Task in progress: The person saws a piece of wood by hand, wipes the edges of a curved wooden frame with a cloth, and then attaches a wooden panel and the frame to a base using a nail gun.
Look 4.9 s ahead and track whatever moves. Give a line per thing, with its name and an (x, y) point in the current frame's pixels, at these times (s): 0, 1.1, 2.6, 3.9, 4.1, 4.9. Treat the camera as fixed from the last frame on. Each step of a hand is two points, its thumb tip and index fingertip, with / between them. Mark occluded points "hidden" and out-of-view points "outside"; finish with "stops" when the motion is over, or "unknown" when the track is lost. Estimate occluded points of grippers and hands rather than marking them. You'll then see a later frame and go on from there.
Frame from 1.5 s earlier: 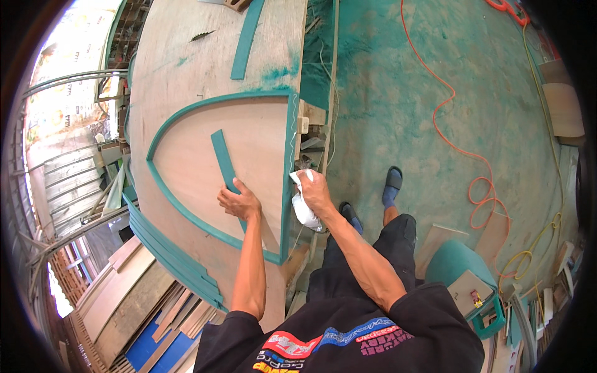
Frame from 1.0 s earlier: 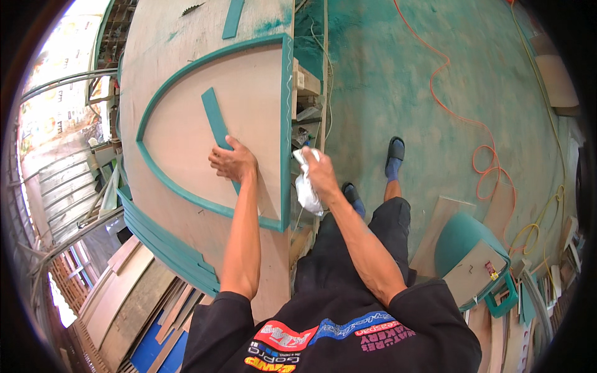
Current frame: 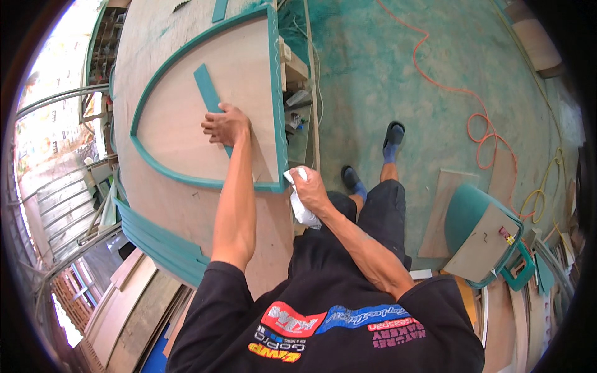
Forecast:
teal wooden strip: (213, 105) (216, 119) (313, 26) outside outside outside
white cloth: (301, 200) (429, 102) outside stops
left hand: (221, 105)/(212, 118) (224, 122)/(210, 129) (308, 31)/(309, 33) outside/(249, 26) (298, 3)/(253, 34) (300, 38)/(256, 49)
right hand: (292, 168)/(292, 178) (432, 91)/(430, 86) outside outside outside outside

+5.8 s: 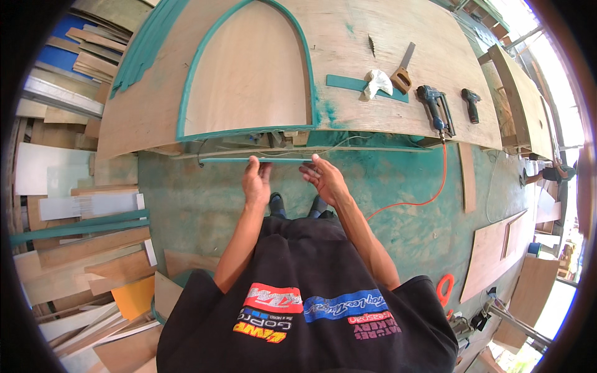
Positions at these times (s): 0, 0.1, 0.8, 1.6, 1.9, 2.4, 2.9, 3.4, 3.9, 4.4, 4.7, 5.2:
teal wooden strip: (258, 160) (258, 158) (265, 139) (257, 132) (255, 132) (258, 132) stops
left hand: (250, 156)/(258, 155) (255, 153)/(262, 153) (240, 135)/(245, 137) (234, 129)/(238, 131) (232, 128)/(238, 132) (226, 129)/(232, 132) (224, 129)/(229, 134) (224, 129)/(229, 133) (225, 130)/(232, 133) (227, 129)/(234, 133) (230, 130)/(238, 133) (237, 129)/(245, 132)
right hand: (316, 158)/(310, 156) (317, 152)/(310, 154) (317, 132)/(310, 137) (307, 125)/(304, 128) (306, 125)/(303, 129) (301, 125)/(310, 130) (301, 128)/(314, 132) (301, 128)/(311, 132) (303, 127)/(310, 131) (304, 128)/(306, 130) (306, 126)/(307, 129) (283, 130)/(282, 135)

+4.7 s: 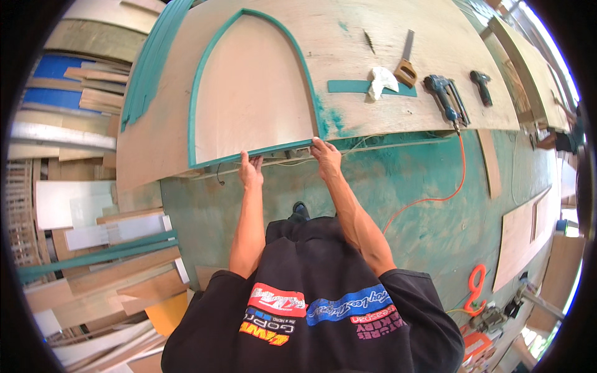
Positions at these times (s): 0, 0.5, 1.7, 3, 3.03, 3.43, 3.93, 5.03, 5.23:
teal wooden strip: (267, 150) (271, 150) (274, 148) (271, 154) (272, 152) (282, 148) (288, 135) (281, 123) (280, 123)
blue pneumatic nail gun: (446, 98) (446, 98) (446, 98) (444, 95) (446, 97) (441, 156) (329, 192) stops
left hand: (241, 151)/(249, 152) (247, 149)/(256, 150) (273, 152)/(271, 148) (256, 159)/(258, 151) (256, 159)/(258, 150) (263, 155)/(268, 143) (262, 149)/(276, 145) (262, 141)/(270, 140) (261, 140)/(270, 140)
right hand: (315, 138)/(318, 139) (293, 145)/(293, 149) (293, 142)/(291, 145) (438, 102)/(449, 91) (439, 103)/(450, 91) (423, 165)/(422, 167) (327, 197)/(328, 199) stops

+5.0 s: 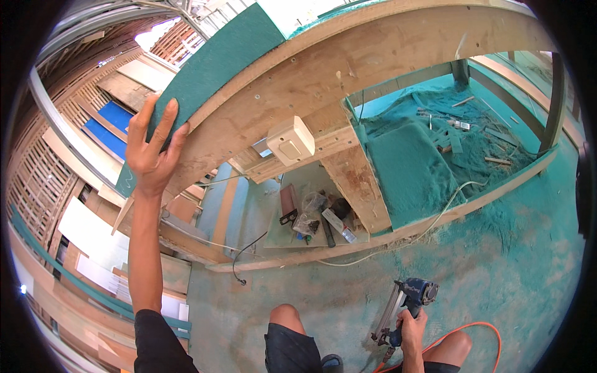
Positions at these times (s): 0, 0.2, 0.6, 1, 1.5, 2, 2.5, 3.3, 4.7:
teal wooden strip: (205, 71) (205, 74) (206, 79) (203, 81) (208, 87) (211, 89) (197, 99) (199, 102) (206, 100)
blue pneumatic nail gun: (407, 303) (406, 304) (406, 302) (407, 301) (407, 295) (384, 276) (131, 172) (154, 37) (301, 37)
left hand: (183, 124)/(175, 101) (183, 125)/(177, 102) (184, 126)/(178, 103) (183, 127)/(177, 104) (189, 130)/(182, 105) (196, 129)/(189, 102) (200, 124)/(194, 96) (201, 127)/(192, 97) (200, 130)/(191, 101)
right hand: (402, 312)/(406, 310) (402, 311)/(406, 308) (401, 308)/(405, 306) (402, 305)/(405, 305) (404, 295)/(407, 297) (400, 272)/(401, 277) (319, 157)/(341, 135) (310, 84)/(338, 70) (358, 121)/(371, 106)

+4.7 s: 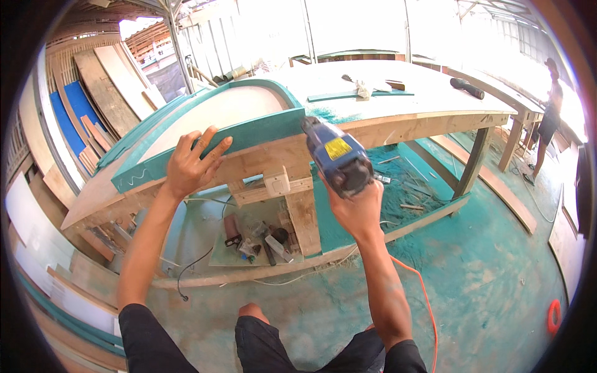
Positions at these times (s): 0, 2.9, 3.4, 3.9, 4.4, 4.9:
blue pneumatic nail gun: (338, 159) (344, 314) (345, 266) (321, 187) (316, 176) (300, 182)
right hand: (329, 179)/(336, 173) (337, 312)/(336, 315) (329, 273)/(332, 269) (303, 186)/(309, 192) (298, 179)/(306, 190) (281, 189)/(288, 198)

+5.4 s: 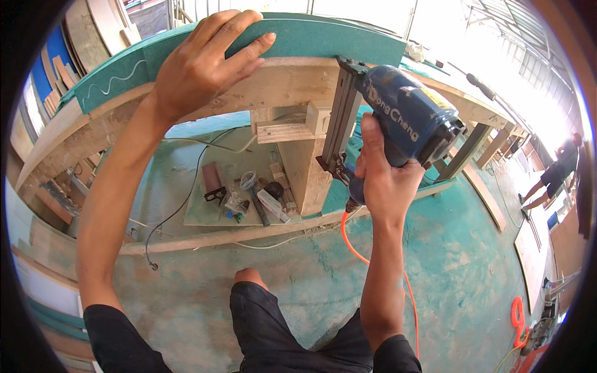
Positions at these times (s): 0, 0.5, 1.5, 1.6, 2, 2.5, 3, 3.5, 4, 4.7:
teal wooden strip: (285, 39) (284, 40) (234, 41) (232, 40) (234, 40) (256, 38) (258, 38) (237, 42) (213, 45) (221, 45)
blue pneumatic nail gun: (397, 117) (397, 122) (318, 120) (315, 116) (315, 120) (333, 147) (311, 152) (256, 135) (249, 131) (238, 124)
left hand: (245, 56)/(269, 35) (247, 56)/(268, 35) (190, 66)/(190, 48) (190, 63)/(188, 48) (189, 63)/(191, 47) (196, 68)/(201, 41) (184, 73)/(189, 28) (179, 68)/(179, 35) (172, 84)/(157, 39) (175, 72)/(163, 41)
right hand: (368, 121)/(367, 131) (367, 122)/(369, 128) (272, 141)/(296, 124) (274, 134)/(291, 121) (275, 136)/(286, 132) (302, 155)/(306, 145) (273, 169)/(280, 156) (220, 155)/(237, 154) (206, 159)/(237, 139) (199, 145)/(223, 130)

